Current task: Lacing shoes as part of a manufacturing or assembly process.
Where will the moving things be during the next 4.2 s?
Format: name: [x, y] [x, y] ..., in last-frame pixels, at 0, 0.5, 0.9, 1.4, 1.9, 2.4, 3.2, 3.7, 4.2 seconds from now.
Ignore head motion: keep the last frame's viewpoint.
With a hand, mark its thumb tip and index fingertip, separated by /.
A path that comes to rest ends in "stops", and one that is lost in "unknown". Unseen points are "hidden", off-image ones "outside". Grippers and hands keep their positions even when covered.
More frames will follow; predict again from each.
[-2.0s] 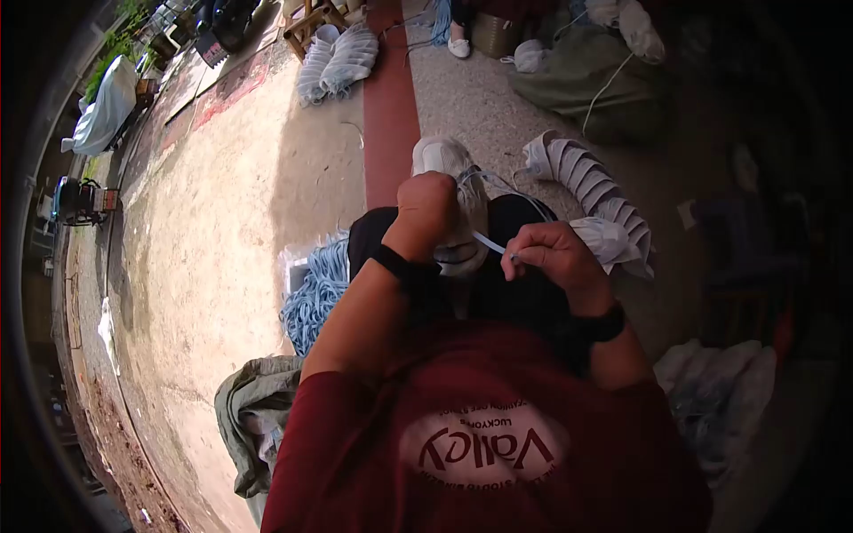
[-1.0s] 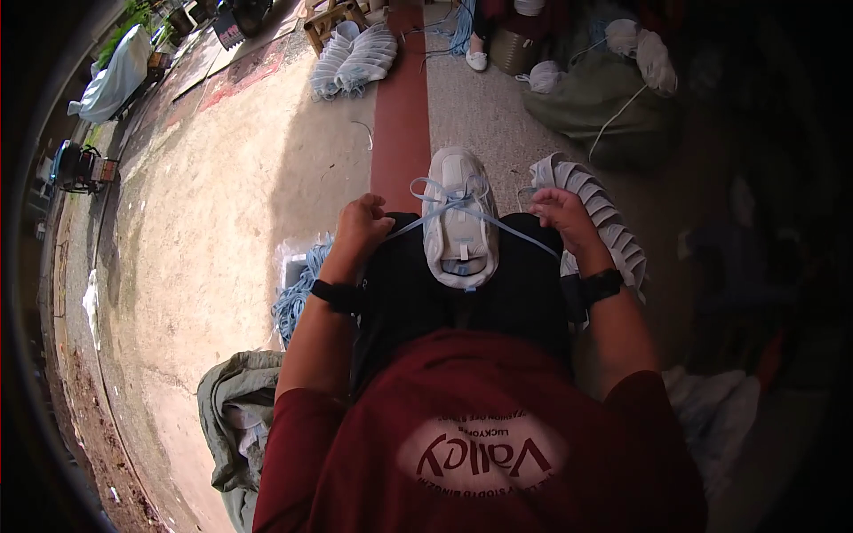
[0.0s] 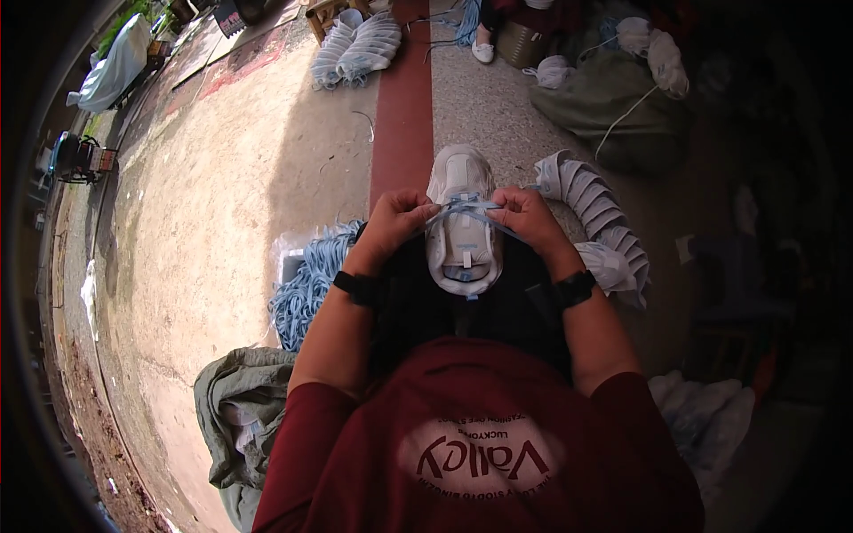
left hand: [436, 207]/[433, 217] [429, 201]/[425, 197] [424, 189]/[424, 194] [416, 196]/[413, 190] [424, 202]/[425, 213] [416, 209]/[408, 216] [377, 220]/[380, 215] [451, 210]/[450, 203] [461, 203]/[452, 206]
right hand: [489, 213]/[494, 218] [491, 204]/[489, 201] [493, 211]/[496, 217] [486, 215]/[486, 218] [489, 209]/[490, 215] [491, 218]/[502, 224] [586, 245]/[583, 235] [484, 241]/[491, 214] [477, 239]/[486, 213]

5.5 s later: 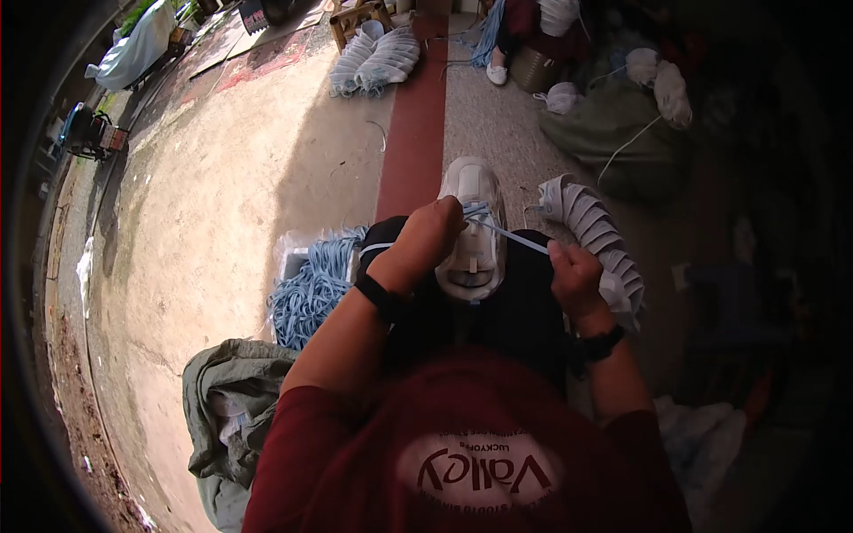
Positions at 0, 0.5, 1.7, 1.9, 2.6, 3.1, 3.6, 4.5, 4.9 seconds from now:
light blue shoelace: [476, 215] [472, 215] [467, 214] [462, 212] [458, 215] [468, 212] [471, 214] [471, 212] [483, 208]
left hand: [461, 224]/[452, 211] [441, 203]/[448, 200] [287, 283]/[286, 283] [256, 313]/[254, 314] [233, 347]/[234, 349] [344, 264]/[343, 271] [446, 223]/[446, 223] [445, 220]/[441, 223] [485, 226]/[480, 223]
right hand: [557, 255]/[552, 245] [496, 236]/[499, 228] [631, 289]/[630, 292] [652, 322]/[653, 322] [699, 365]/[697, 367] [579, 294]/[582, 297] [494, 216]/[503, 222] [489, 220]/[494, 224] [492, 227]/[493, 223]

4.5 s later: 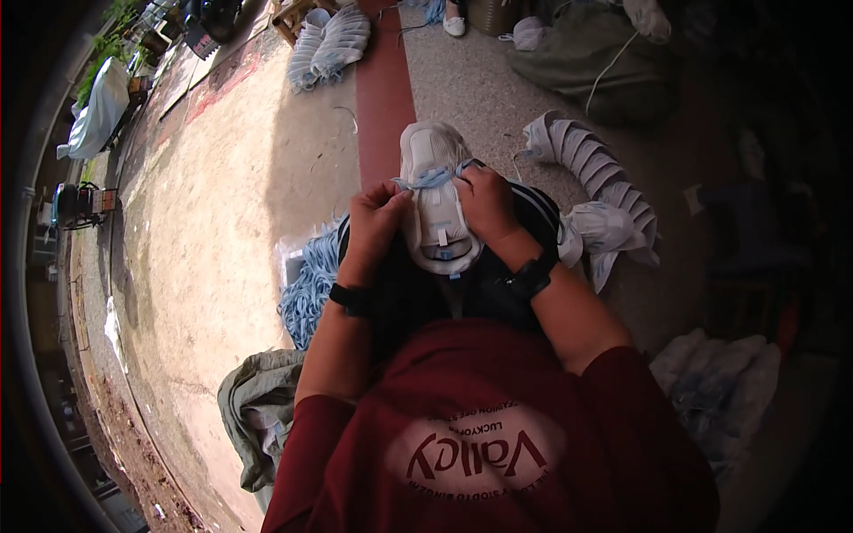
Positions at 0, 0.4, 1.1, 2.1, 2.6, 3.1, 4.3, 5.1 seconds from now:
light blue shoelace: [435, 179] [446, 172] [420, 183] [426, 179] [416, 186] [436, 178] [438, 184] [432, 185]
left hand: [407, 195]/[404, 200] [452, 191]/[447, 188] [408, 199]/[408, 201] [419, 195]/[412, 193] [418, 205]/[414, 205] [422, 187]/[415, 172] [349, 229]/[347, 217] [387, 180]/[396, 190]
right hand: [457, 182]/[464, 185] [462, 189]/[462, 184] [442, 203]/[432, 187] [435, 198]/[429, 191] [424, 203]/[425, 200] [503, 172]/[499, 178] [520, 174]/[522, 183] [498, 168]/[497, 175]

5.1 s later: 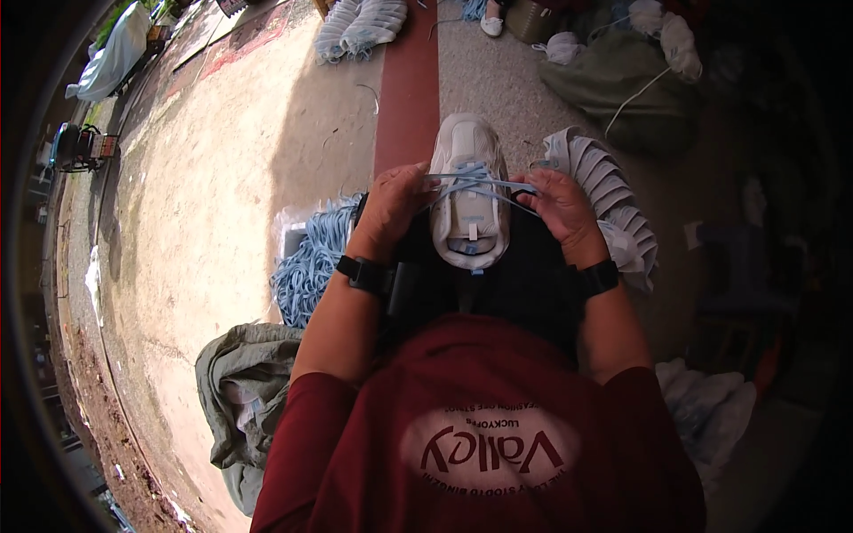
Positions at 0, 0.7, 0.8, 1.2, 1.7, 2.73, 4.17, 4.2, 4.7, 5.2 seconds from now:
left hand: [425, 164]/[431, 176] [419, 178]/[420, 190] [421, 179]/[421, 192] [426, 175]/[421, 193] [426, 173]/[427, 189] [367, 198]/[362, 185] [279, 293]/[280, 303] [291, 280]/[292, 289] [441, 201]/[436, 210] [439, 196]/[434, 208]
right hand: [535, 173]/[533, 180] [529, 187]/[537, 193] [523, 182]/[528, 187] [540, 164]/[541, 164] [526, 153]/[529, 159] [567, 220]/[566, 205] [619, 270]/[620, 276] [610, 265]/[612, 270] [493, 183]/[500, 188] [484, 180]/[491, 181]

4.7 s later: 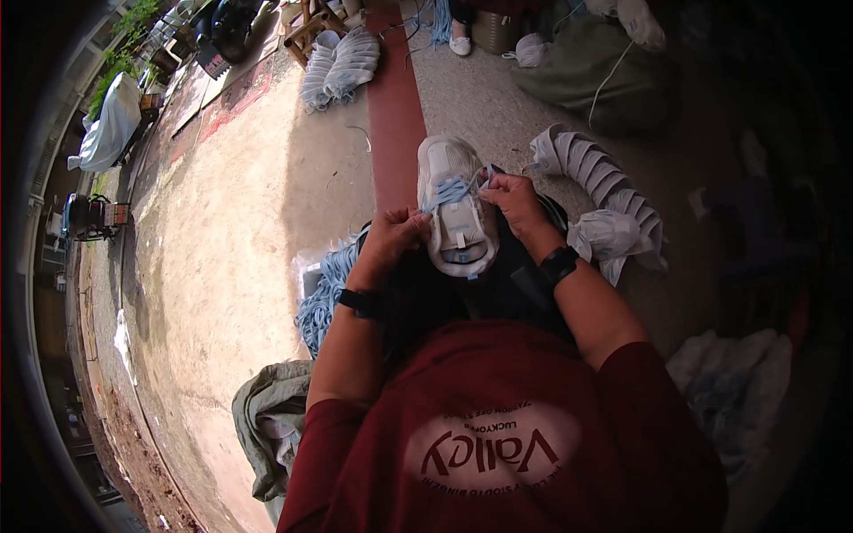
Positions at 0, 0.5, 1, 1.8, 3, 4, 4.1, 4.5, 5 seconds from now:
left hand: [430, 218]/[428, 227] [427, 214]/[425, 226] [459, 205]/[456, 206] [416, 229]/[415, 235] [432, 201]/[432, 197] [449, 217]/[440, 215] [442, 213]/[435, 211] [432, 211]/[433, 208] [462, 224]/[461, 211]
right hand: [478, 193]/[485, 196] [469, 192]/[476, 191] [473, 203]/[469, 198] [465, 209]/[467, 201] [455, 223]/[450, 202] [453, 208]/[452, 202] [451, 210]/[453, 204] [446, 208]/[443, 207] [483, 211]/[484, 208]

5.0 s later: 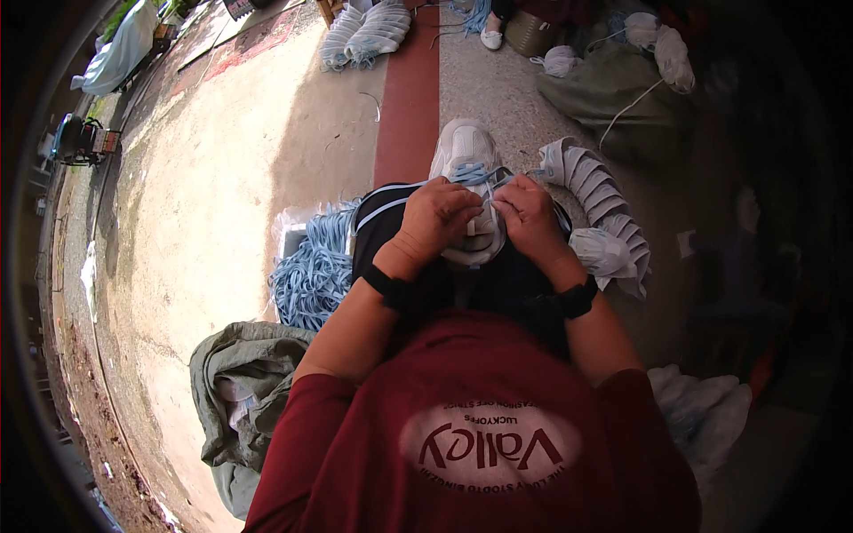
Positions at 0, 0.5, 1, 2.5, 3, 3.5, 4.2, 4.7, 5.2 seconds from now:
left hand: [474, 213]/[476, 200] [451, 201]/[445, 201] [451, 202]/[447, 203] [469, 202]/[472, 193] [473, 181]/[471, 183] [477, 239]/[475, 238] [477, 241]/[478, 239] [477, 245]/[476, 243] [445, 182]/[441, 169]
right hand: [498, 204]/[500, 201] [483, 200]/[483, 196] [495, 191]/[490, 183] [500, 185]/[501, 178] [492, 181]/[491, 181] [491, 195]/[489, 196] [490, 195]/[489, 193] [471, 197]/[475, 194] [476, 197]/[476, 191]

